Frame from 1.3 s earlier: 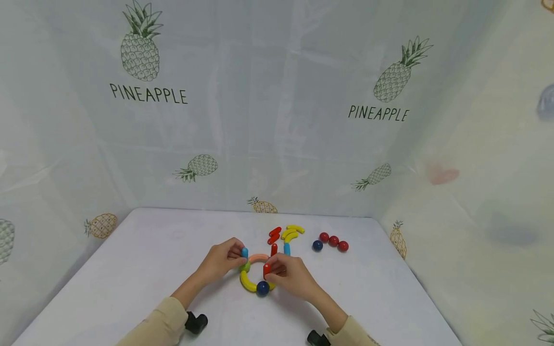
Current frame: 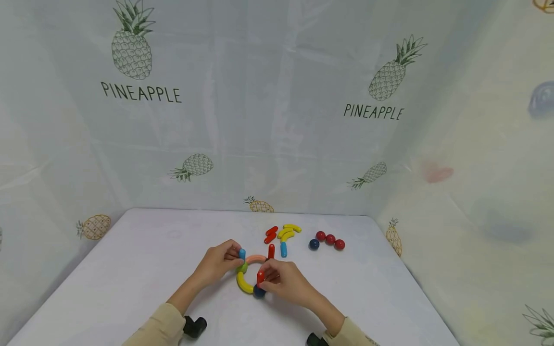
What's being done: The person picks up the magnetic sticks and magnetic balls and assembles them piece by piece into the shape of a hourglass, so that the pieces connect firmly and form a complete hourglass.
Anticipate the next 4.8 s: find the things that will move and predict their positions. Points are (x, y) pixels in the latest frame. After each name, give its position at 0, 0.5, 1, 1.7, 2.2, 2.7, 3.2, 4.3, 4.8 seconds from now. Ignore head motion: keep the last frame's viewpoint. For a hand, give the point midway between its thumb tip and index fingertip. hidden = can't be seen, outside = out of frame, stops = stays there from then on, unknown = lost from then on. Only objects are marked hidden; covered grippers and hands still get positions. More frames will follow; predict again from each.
dark blue magnetic ball: (314, 244) (314, 244) (314, 244) (312, 247) (303, 244) (280, 238) (272, 241) (266, 246) (263, 249)
right hand: (259, 284) (292, 262) (314, 248) (312, 252) (302, 248) (280, 242) (272, 244) (265, 249) (262, 252)

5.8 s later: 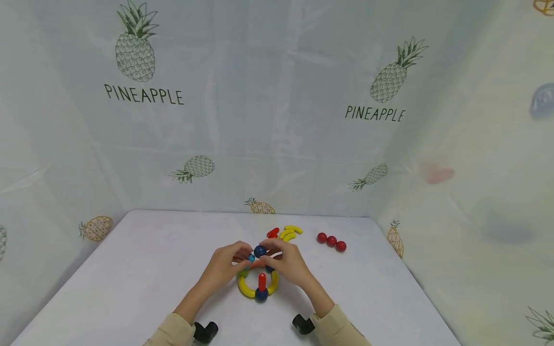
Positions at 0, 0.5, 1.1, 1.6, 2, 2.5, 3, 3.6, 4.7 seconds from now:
red magnetic stick: (262, 282) (262, 282) (262, 282) (267, 279) (265, 277) (264, 275) (265, 273) (268, 269) (267, 267)
right hand: (260, 255) (259, 256) (258, 257) (260, 256) (265, 263) (264, 274) (264, 271) (266, 267) (266, 266)

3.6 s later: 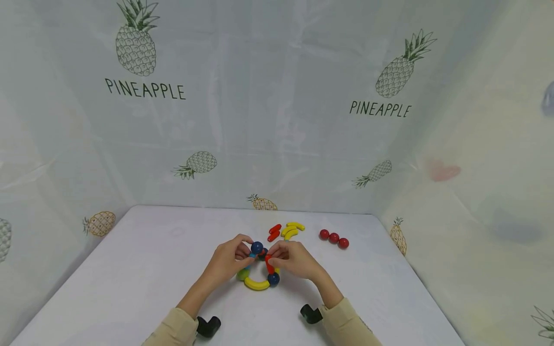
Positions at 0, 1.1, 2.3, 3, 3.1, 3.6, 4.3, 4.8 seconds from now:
right hand: (269, 264) (269, 262) (268, 264) (283, 247) (284, 247) (286, 251) (286, 252) (285, 257)

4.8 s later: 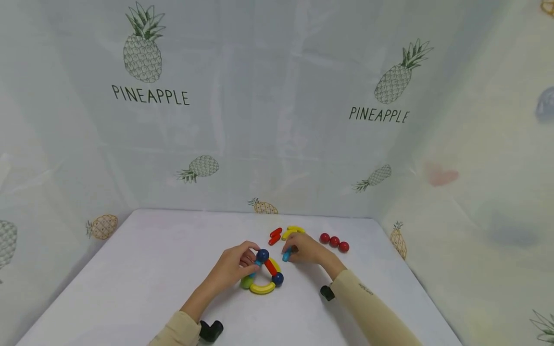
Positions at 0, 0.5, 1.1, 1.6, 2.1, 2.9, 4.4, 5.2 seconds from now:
light blue magnetic stick: (287, 256) (287, 257) (283, 243) (275, 238) (266, 240) stops
left hand: (260, 264) (260, 263) (260, 262) (260, 262) (259, 262) (259, 262) (262, 251) (262, 250)
right hand: (286, 260) (286, 263) (283, 250) (274, 242) (266, 245) (265, 247) (266, 247) (290, 245)

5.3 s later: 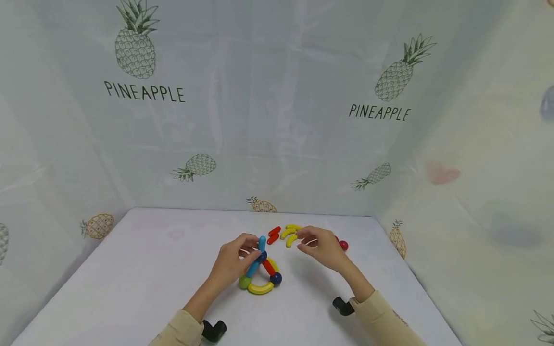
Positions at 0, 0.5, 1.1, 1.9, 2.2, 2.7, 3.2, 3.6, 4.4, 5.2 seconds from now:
red magnetic ball: (343, 246) (343, 246) (343, 246) (339, 250) (326, 243) (292, 235) (271, 232) (267, 231) (263, 233) (261, 233)
left hand: (260, 251) (260, 250) (261, 250) (260, 250) (260, 250) (261, 250) (261, 250) (261, 250) (260, 245) (259, 236)
right hand: (298, 245) (338, 247) (346, 249) (341, 254) (326, 248) (292, 238) (271, 236) (266, 235) stops

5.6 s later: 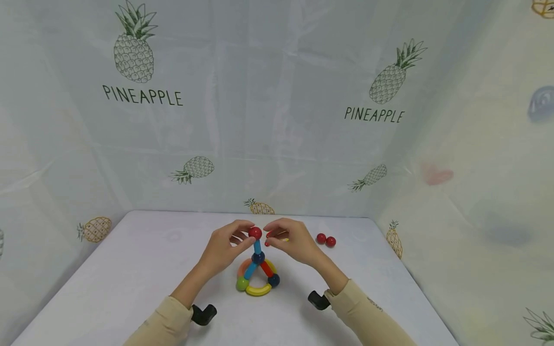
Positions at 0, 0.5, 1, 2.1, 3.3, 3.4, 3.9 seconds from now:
red magnetic ball: (255, 234) (250, 234) (246, 234) (244, 234) stops
left hand: (255, 236) (249, 236) (245, 236) (243, 237) stops
right hand: (266, 239) (279, 240) (276, 243) (272, 250) (267, 242) (266, 243) (262, 246)

